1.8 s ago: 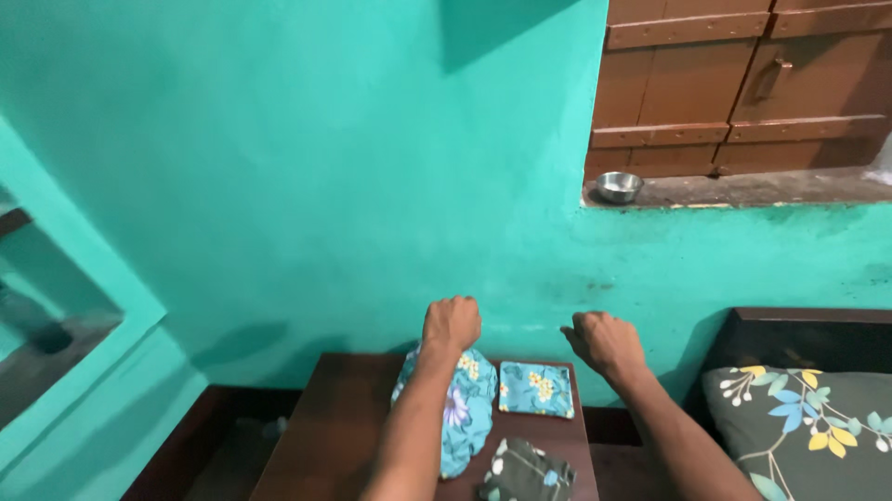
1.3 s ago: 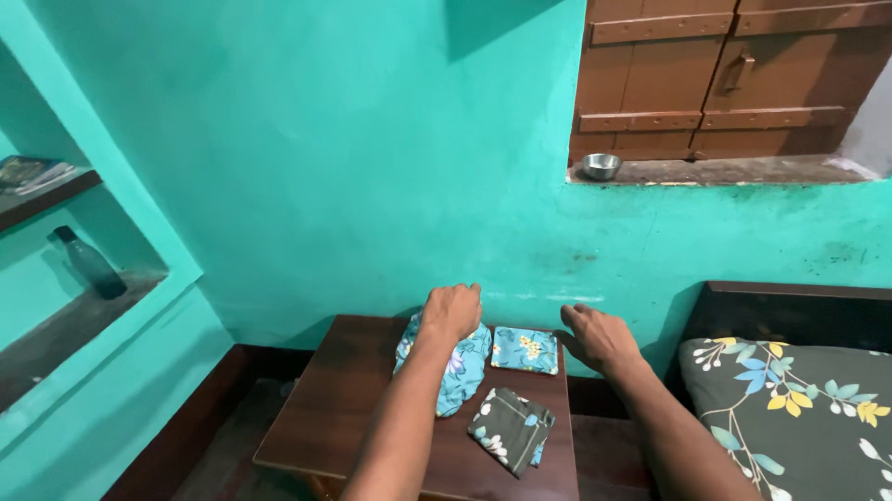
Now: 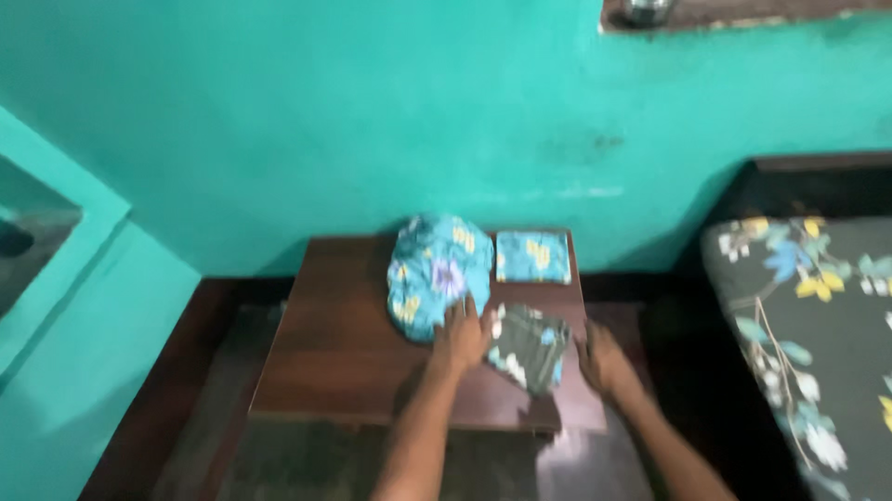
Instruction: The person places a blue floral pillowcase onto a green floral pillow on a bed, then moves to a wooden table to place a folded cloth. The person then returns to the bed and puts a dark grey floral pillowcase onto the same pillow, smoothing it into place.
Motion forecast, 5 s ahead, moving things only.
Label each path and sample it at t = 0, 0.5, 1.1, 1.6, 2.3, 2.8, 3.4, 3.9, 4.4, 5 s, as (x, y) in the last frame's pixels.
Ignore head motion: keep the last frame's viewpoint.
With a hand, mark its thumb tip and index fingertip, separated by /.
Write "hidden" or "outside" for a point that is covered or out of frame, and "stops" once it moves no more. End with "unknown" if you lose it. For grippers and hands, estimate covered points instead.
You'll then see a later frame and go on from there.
dark grey floral pillowcase: (528, 347) (528, 347) (524, 335) (552, 295) (548, 269) (688, 323) outside hidden hidden hidden
left hand: (493, 325)/(468, 301) (493, 313)/(471, 304) (496, 313)/(488, 311) (497, 274)/(495, 271) (474, 206)/(464, 214) (635, 249)/(610, 247) outside unknown
right hand: (579, 340)/(587, 319) (526, 333)/(553, 328) (538, 326)/(544, 323) (584, 278)/(605, 238) (642, 218)/(646, 220) (822, 323)/(815, 307) unknown

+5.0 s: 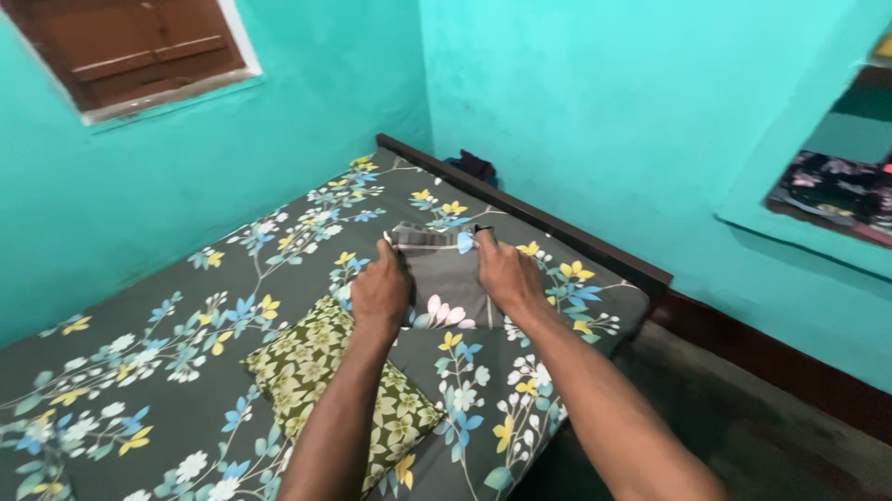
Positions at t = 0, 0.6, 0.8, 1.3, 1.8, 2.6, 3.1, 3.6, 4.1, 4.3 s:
dark grey floral pillowcase: (445, 278) (425, 281) (422, 276) (418, 263) (414, 248) (496, 225) (486, 198) (460, 169) (480, 212) (481, 220)
left hand: (395, 256)/(385, 252) (379, 263)/(366, 264) (385, 261)/(358, 268) (367, 261)/(350, 270) (372, 243)/(366, 251) (429, 166)/(431, 169) (428, 207)/(409, 208) (412, 158)/(398, 159) (438, 223)/(425, 219) (416, 215)/(414, 213)
right hand: (480, 246)/(483, 241) (452, 244)/(452, 240) (443, 239)/(440, 232) (435, 225)/(431, 213) (433, 191)/(434, 188) (450, 122)/(446, 122) (488, 81)/(493, 77) (501, 88)/(501, 89) (501, 141)/(513, 145) (517, 174)/(513, 170)

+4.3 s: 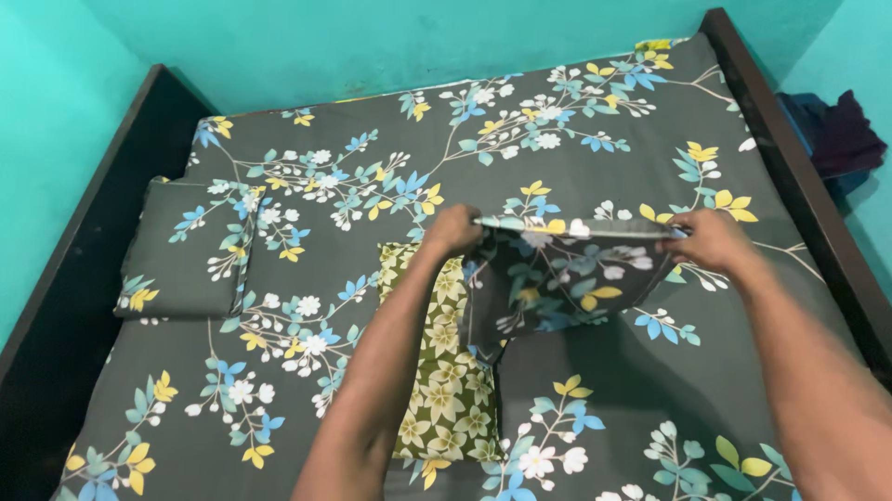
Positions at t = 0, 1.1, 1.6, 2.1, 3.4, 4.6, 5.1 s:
dark grey floral pillowcase: (557, 276) (572, 269) (627, 241) (618, 232) (565, 316) (537, 236) (537, 236)
green floral pillow: (443, 355) (443, 355) (443, 355) (443, 355) (443, 355) (443, 355) (402, 393)
left hand: (476, 229)/(481, 222) (560, 206)/(542, 210) (557, 200)/(538, 179) (485, 150)/(503, 133) (484, 238)/(487, 246) (433, 345)/(395, 336) (425, 323)/(401, 339)
right hand: (659, 243)/(666, 228) (605, 228)/(585, 206) (739, 167)/(723, 152) (801, 136)/(778, 117) (653, 219)/(659, 220) (630, 377)/(648, 343) (623, 377)/(656, 340)

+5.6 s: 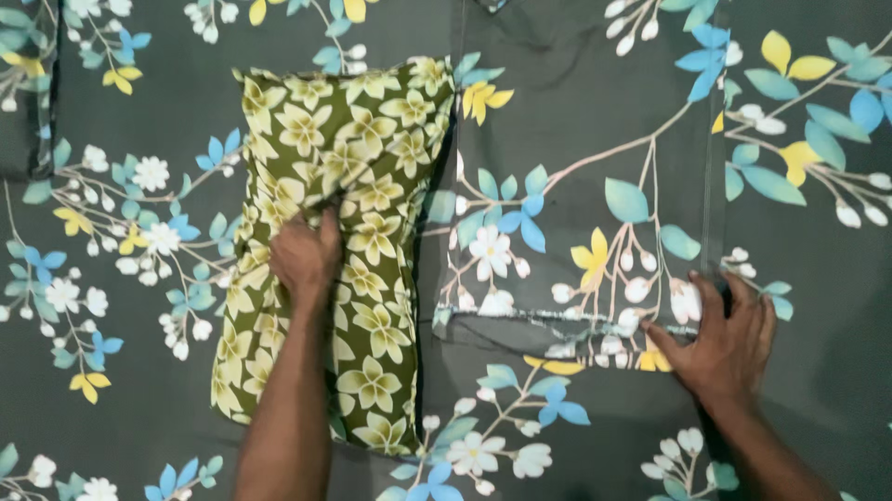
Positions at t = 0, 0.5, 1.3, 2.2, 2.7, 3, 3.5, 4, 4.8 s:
dark grey floral pillowcase: (585, 174) (605, 26) (569, 82) (599, 82) (624, 67) (635, 83) (621, 129) (586, 123) (578, 73)
green floral pillow: (334, 253) (440, 280) (553, 398) (589, 383) (603, 375) (611, 362) (617, 411) (564, 391) (525, 331)
left hand: (330, 208)/(320, 224) (357, 323)/(358, 311) (694, 303)/(613, 239) (673, 232)/(645, 212) (618, 155)/(596, 124) (475, 96)/(444, 48) (504, 250)/(495, 228) (434, 240)/(429, 204) (417, 206)/(399, 208)
right hand: (646, 330)/(698, 276) (681, 300)/(717, 257) (679, 288)/(709, 251) (700, 224)/(690, 221) (741, 205)/(724, 206) (806, 196)/(791, 183) (777, 263)/(765, 248) (689, 225)/(717, 187) (620, 186)/(646, 152)

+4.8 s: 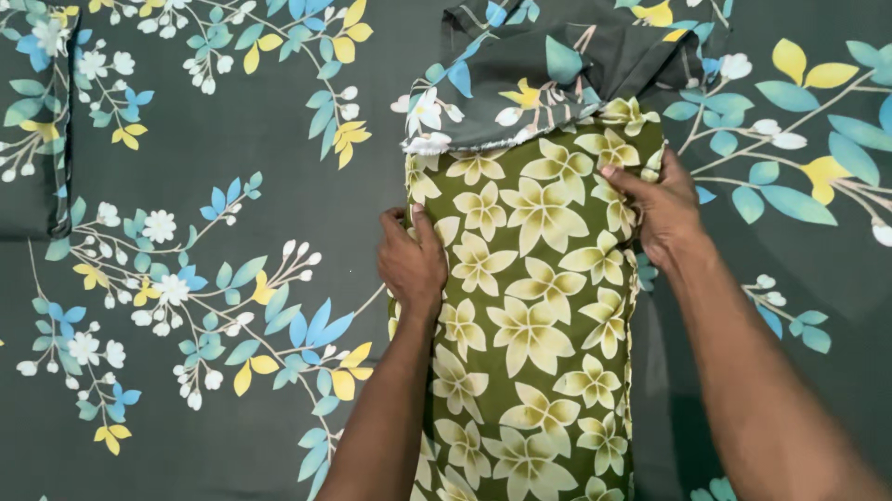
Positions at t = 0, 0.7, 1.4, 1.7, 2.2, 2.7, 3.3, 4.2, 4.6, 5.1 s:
dark grey floral pillowcase: (557, 77) (578, 75) (589, 99) (580, 98) (590, 105) (591, 80) (584, 83) (578, 90) (579, 111) (582, 111)
green floral pillow: (532, 313) (540, 324) (553, 346) (544, 347) (557, 354) (559, 327) (555, 327) (553, 313) (553, 313) (537, 330)
left hand: (419, 209)/(402, 214) (442, 232)/(439, 248) (481, 256)/(454, 234) (477, 188)/(480, 204) (512, 230)/(544, 202) (480, 182)/(471, 181) (500, 189)/(500, 162) (449, 76)/(466, 97) (438, 167)/(435, 149) (459, 193)/(452, 186)
right hand: (606, 175)/(626, 143) (692, 220)/(707, 203) (677, 219)/(680, 207) (680, 224)/(679, 200) (674, 232)/(661, 215) (678, 199)/(685, 185) (703, 206)/(691, 198) (722, 144)/(716, 133) (693, 171)/(698, 172) (578, 198)/(590, 159)

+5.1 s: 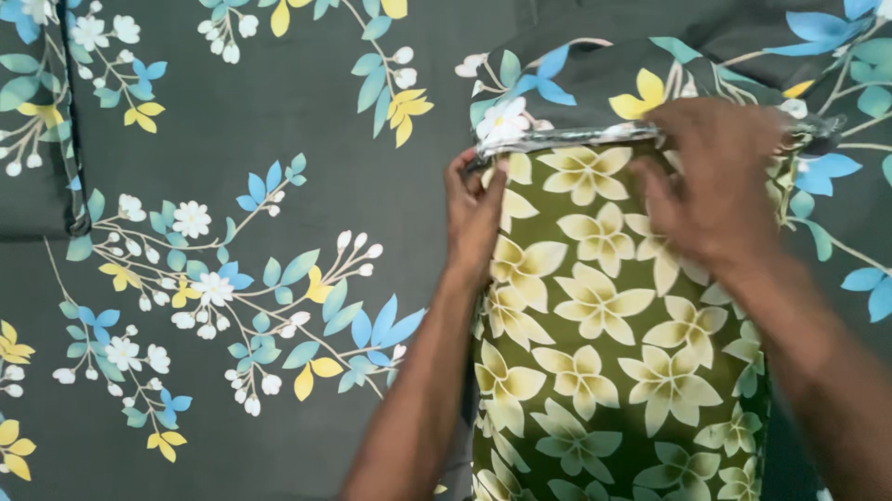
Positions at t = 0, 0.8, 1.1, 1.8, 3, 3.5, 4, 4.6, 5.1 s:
dark grey floral pillowcase: (648, 72) (651, 40) (649, 27) (641, 76) (644, 26) (655, 18) (690, 25) (661, 61) (654, 93)
green floral pillow: (623, 320) (614, 328) (606, 316) (644, 329) (636, 278) (724, 251) (678, 286) (662, 303) (740, 391)
left hand: (500, 168)/(489, 160) (613, 228)/(598, 166) (579, 200)/(545, 134) (556, 200)/(546, 194) (737, 176)/(731, 89) (688, 165)/(676, 74) (733, 187)/(785, 102) (732, 189)/(701, 164) (541, 197)/(514, 154)
right hand: (645, 171)/(661, 127) (560, 126)/(567, 114) (559, 112)/(564, 108) (522, 226)/(519, 172) (754, 74)/(779, 53) (829, 5)/(805, 17) (790, 88)/(803, 78) (742, 201)/(756, 196) (611, 276)/(678, 218)

